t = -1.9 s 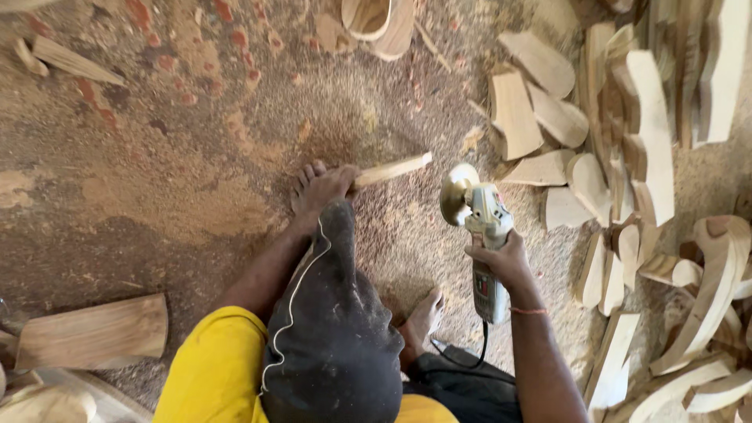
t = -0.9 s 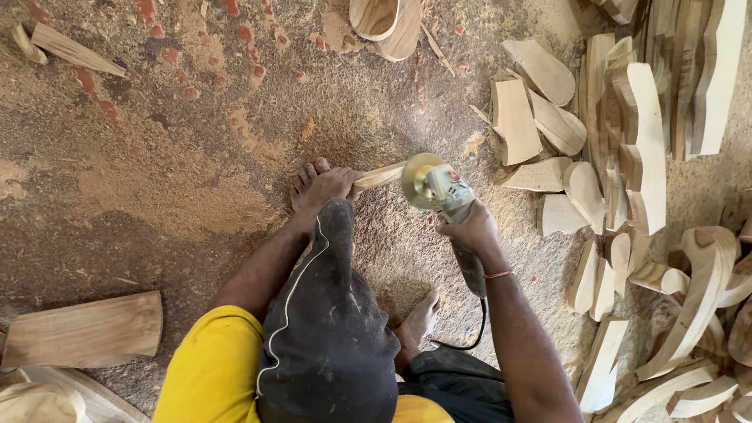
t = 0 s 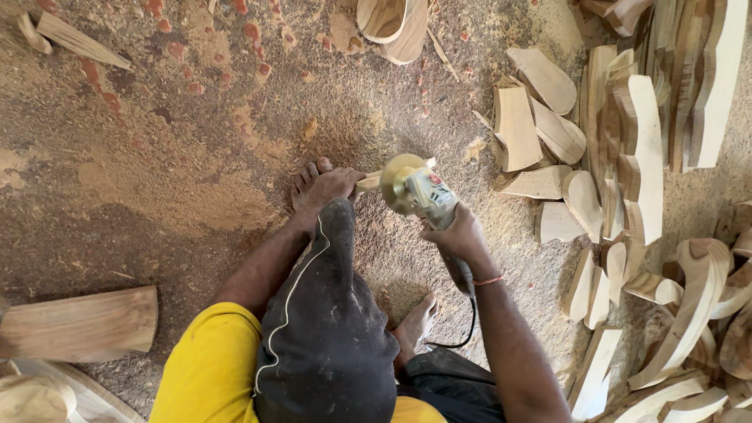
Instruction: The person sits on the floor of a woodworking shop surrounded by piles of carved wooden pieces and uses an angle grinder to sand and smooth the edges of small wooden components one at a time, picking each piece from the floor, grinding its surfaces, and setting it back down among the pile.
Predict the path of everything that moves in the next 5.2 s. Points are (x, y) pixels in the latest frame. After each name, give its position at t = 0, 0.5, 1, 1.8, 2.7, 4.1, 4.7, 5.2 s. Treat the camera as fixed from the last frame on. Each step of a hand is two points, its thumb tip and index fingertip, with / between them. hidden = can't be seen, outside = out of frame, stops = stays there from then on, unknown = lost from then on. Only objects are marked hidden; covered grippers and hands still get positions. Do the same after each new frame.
angle grinder: (436, 209) (483, 197) (494, 232) (487, 236) (424, 236) (444, 228) (447, 224) (416, 228)
rounded tapered wooden piece: (374, 180) (390, 174) (388, 150) (389, 170) (374, 180) (361, 181) (367, 180) (359, 183)
left hand: (376, 181)/(373, 168) (370, 185)/(367, 173) (370, 175)/(392, 158) (356, 157)/(362, 150) (341, 193)/(335, 186) (328, 200)/(328, 183) (331, 192)/(332, 183) (329, 199)/(329, 184)
right hand: (425, 237)/(446, 212) (468, 222)/(490, 206) (472, 247)/(486, 239) (464, 251)/(481, 241) (413, 261)/(430, 234) (433, 238)/(435, 226) (439, 228)/(438, 219) (411, 258)/(422, 231)

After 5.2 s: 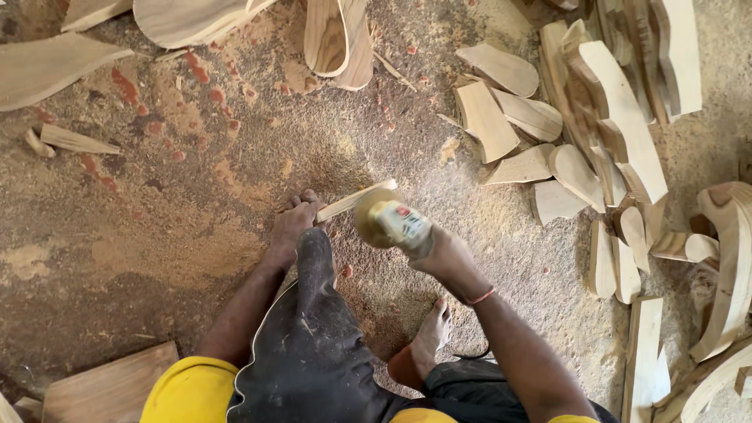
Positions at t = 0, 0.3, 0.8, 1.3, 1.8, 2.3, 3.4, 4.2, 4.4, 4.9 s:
angle grinder: (410, 233) (440, 231) (415, 229) (472, 220) (454, 236) (413, 226) (413, 241) (406, 241) (405, 240) (430, 244)
rounded tapered wooden piece: (350, 202) (355, 199) (353, 199) (358, 186) (327, 191) (328, 192) (327, 193) (323, 195) (322, 194) (328, 184)
left hand: (325, 223)/(322, 210) (325, 214)/(323, 210) (328, 213)/(326, 207) (354, 185)/(356, 186) (344, 195)/(332, 187) (340, 192)/(331, 190) (340, 197)/(325, 192) (333, 202)/(322, 195) (332, 201)/(320, 197) (332, 196)/(325, 183)
right hand: (411, 262)/(417, 234) (429, 247)/(431, 233) (416, 261)/(426, 236) (455, 244)/(466, 230) (440, 255)/(444, 245) (399, 251)/(408, 231) (400, 258)/(405, 247) (394, 258)/(399, 244) (392, 256)/(396, 243) (423, 252)/(419, 241)

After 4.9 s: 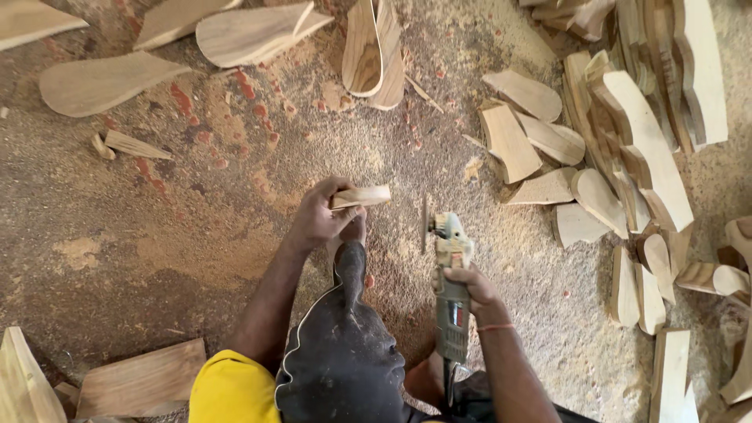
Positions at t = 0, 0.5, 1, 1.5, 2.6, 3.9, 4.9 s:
angle grinder: (452, 262) (436, 243) (433, 259) (433, 251) (471, 259) (424, 257) (463, 250)
rounded tapered wooden piece: (357, 197) (352, 201) (357, 203) (354, 204) (370, 207) (352, 213) (374, 209)
left hand: (360, 209)/(355, 197) (353, 215)/(356, 198) (358, 214)/(361, 197) (357, 216)/(358, 198) (370, 215)/(369, 204) (356, 224)/(364, 209) (358, 226)/(357, 212)
right hand: (445, 269)/(441, 258) (425, 270)/(433, 248) (421, 271)/(420, 254) (421, 267)/(421, 250) (464, 273)/(460, 254) (410, 277)/(418, 263) (450, 267)/(462, 254)

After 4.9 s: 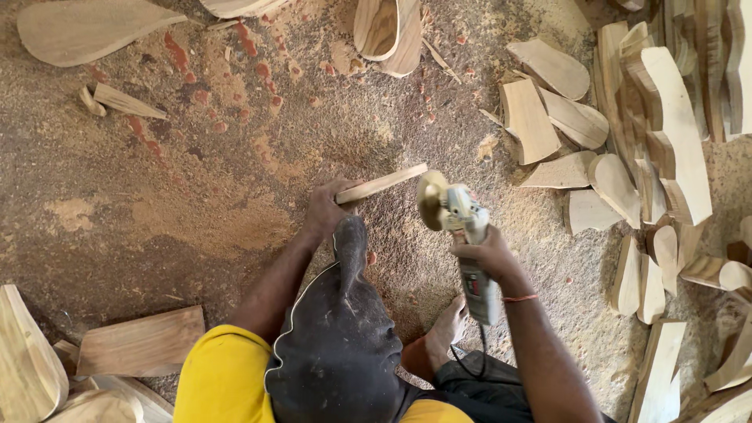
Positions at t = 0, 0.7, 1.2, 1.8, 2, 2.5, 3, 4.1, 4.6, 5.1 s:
angle grinder: (468, 231) (453, 217) (445, 224) (440, 210) (417, 203) (452, 216) (443, 236) (442, 230) (440, 234) (442, 236)
rounded tapered wooden piece: (378, 184) (373, 186) (373, 188) (368, 185) (428, 176) (378, 185) stops
right hand: (453, 249)/(467, 236) (439, 235)/(446, 225) (430, 245)/(440, 228) (432, 240)/(445, 218) (420, 241)/(433, 209) (438, 238)/(448, 227) (429, 254)/(434, 237) stops

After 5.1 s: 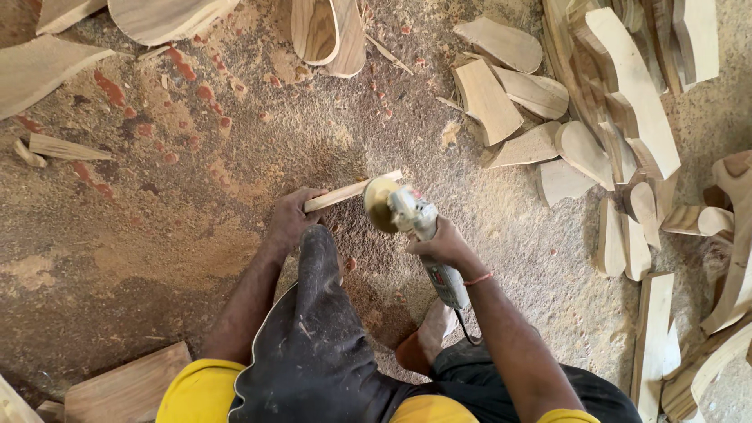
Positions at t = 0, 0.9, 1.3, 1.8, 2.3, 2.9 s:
angle grinder: (421, 227) (458, 205) (449, 210) (455, 189) (457, 196) (506, 221)
rounded tapered wooden piece: (349, 192) (315, 180) (297, 203) (164, 227) (77, 393) hidden
left hand: (325, 210)/(327, 196) (282, 180)/(285, 177) (261, 207)/(265, 199) (147, 263)/(165, 267) (289, 196)/(291, 195) (321, 19)/(310, 2)
right hand: (411, 249)/(417, 229) (445, 223)/(451, 213) (436, 228)/(444, 218) (445, 203)/(447, 189) (445, 212)/(449, 196) (487, 238)/(494, 228)

